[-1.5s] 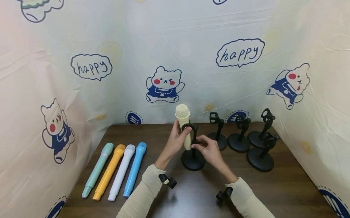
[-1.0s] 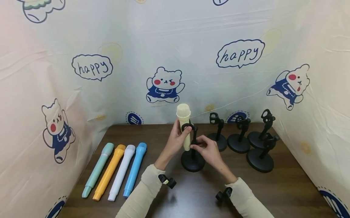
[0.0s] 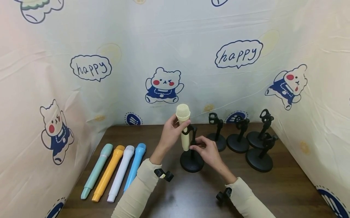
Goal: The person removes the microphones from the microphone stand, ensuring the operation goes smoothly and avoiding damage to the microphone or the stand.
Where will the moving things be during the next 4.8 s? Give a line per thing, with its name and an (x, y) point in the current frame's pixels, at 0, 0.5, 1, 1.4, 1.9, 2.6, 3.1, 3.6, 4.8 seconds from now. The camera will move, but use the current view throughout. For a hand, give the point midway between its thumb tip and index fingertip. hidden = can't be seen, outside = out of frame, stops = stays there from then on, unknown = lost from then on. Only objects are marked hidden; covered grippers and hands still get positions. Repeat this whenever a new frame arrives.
cream microphone: (185, 127) (185, 127) (184, 124) (183, 120) (182, 111) (176, 93) (165, 92) (148, 106) (149, 149)
left hand: (183, 116) (183, 116) (182, 114) (182, 110) (180, 99) (171, 79) (158, 77) (141, 86) (147, 134)

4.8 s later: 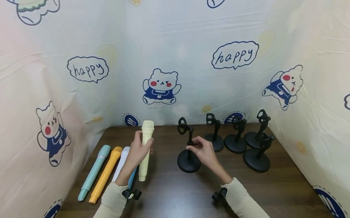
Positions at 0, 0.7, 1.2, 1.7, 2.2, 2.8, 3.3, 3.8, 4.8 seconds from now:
cream microphone: (145, 150) (145, 170) stops
left hand: (144, 135) (144, 155) (144, 156) (142, 155) (149, 145) (173, 125) (178, 125) stops

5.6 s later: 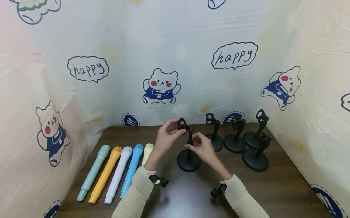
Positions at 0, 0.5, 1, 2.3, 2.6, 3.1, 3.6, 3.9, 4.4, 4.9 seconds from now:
left hand: (178, 126) (178, 126) (178, 126) (178, 131) (178, 133) stops

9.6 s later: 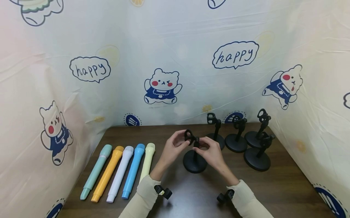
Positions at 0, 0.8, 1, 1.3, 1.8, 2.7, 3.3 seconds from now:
black microphone stand: (195, 154) (208, 155) (212, 155) (221, 155) (229, 153) stops
left hand: (183, 137) (177, 139) (175, 139) (170, 138) (160, 136) (155, 139) (152, 141)
right hand: (189, 146) (203, 146) (209, 147) (218, 146) (226, 144) (229, 142) (230, 141)

